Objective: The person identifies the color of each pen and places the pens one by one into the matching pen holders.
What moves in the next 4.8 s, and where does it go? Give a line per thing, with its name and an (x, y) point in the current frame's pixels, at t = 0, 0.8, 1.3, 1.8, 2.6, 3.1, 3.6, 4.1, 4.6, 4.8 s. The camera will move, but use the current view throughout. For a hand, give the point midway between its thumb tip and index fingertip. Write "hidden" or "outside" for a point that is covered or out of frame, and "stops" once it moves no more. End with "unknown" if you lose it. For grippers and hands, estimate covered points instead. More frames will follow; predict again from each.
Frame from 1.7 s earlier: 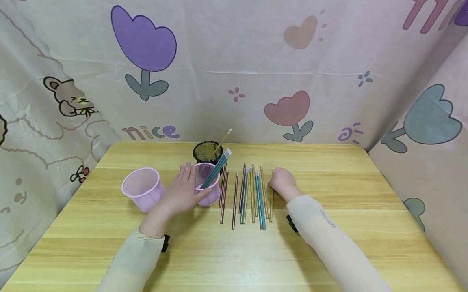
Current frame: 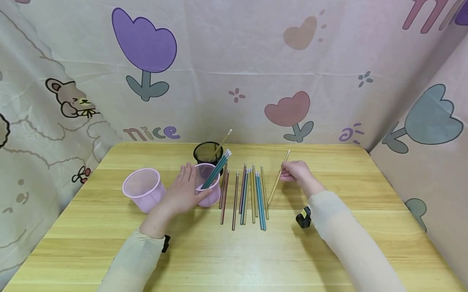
yellow pencil: (279, 178) (277, 167) (274, 157) (266, 142) (242, 136) (234, 138) (221, 146) stops
right hand: (278, 169) (277, 160) (276, 148) (269, 135) (245, 131) (234, 132) (232, 134) (246, 142) (263, 171) (263, 179)

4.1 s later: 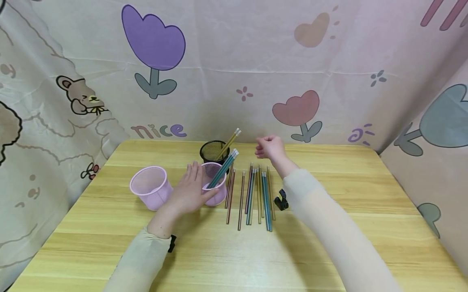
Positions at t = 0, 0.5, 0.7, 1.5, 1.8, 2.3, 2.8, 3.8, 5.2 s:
yellow pencil: (271, 194) (271, 194) (271, 194) (277, 194) (277, 194) (276, 189) (276, 183) (275, 169) (249, 135)
right hand: (253, 142) (270, 171) (270, 179) (272, 183) (273, 183) (273, 178) (275, 173) (275, 159) (253, 129)

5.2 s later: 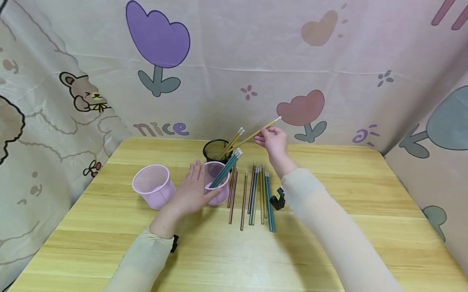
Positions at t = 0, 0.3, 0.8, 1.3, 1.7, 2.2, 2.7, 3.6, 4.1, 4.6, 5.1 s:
yellow pencil: (254, 135) (250, 136) (242, 137) (239, 141) (234, 146) stops
teal pencil: (271, 203) (271, 203) (271, 203) (271, 203) (271, 203) (271, 203) (271, 203) (274, 203) (280, 203) (282, 198) (284, 189)
right hand: (257, 129) (251, 130) (242, 133) (239, 137) (234, 142) (248, 147) (265, 167) (267, 187) (272, 189) (275, 184) (279, 176)

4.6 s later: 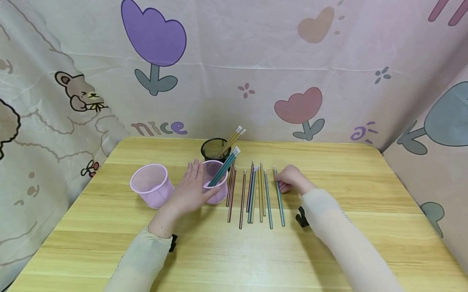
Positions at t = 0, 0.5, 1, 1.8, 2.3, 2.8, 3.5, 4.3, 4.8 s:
teal pencil: (279, 196) (282, 187) (283, 180) (274, 165) (264, 153) (251, 150) (239, 157) (228, 170) (228, 170)
right hand: (273, 182) (278, 174) (282, 166) (279, 153) (270, 143) (256, 140) (239, 151) (236, 164) (257, 167)

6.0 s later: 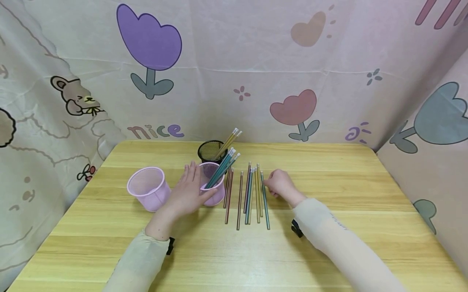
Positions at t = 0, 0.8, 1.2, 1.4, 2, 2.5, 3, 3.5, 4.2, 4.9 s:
teal pencil: (265, 200) (271, 199) (271, 199) (271, 198) (270, 190) (271, 184) (272, 177) (264, 168) (256, 156) (249, 149)
right hand: (262, 187) (264, 187) (267, 185) (267, 184) (267, 178) (271, 171) (275, 166) (269, 157) (263, 148) (254, 140)

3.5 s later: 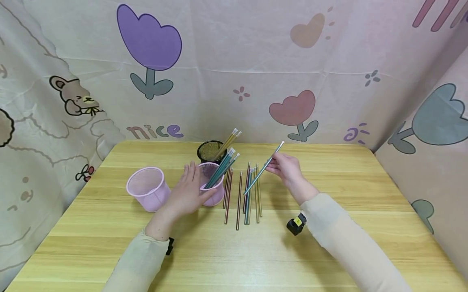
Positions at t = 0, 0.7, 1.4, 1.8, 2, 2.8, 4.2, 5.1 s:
teal pencil: (264, 168) (256, 156) (248, 149) (240, 152) (236, 156) (228, 168) stops
yellow pencil: (259, 191) (259, 191) (259, 191) (259, 191) (259, 191) (259, 191) (263, 191) (270, 185)
right hand: (268, 158) (262, 148) (254, 141) (242, 145) (237, 149) (236, 173) (260, 184) (266, 178)

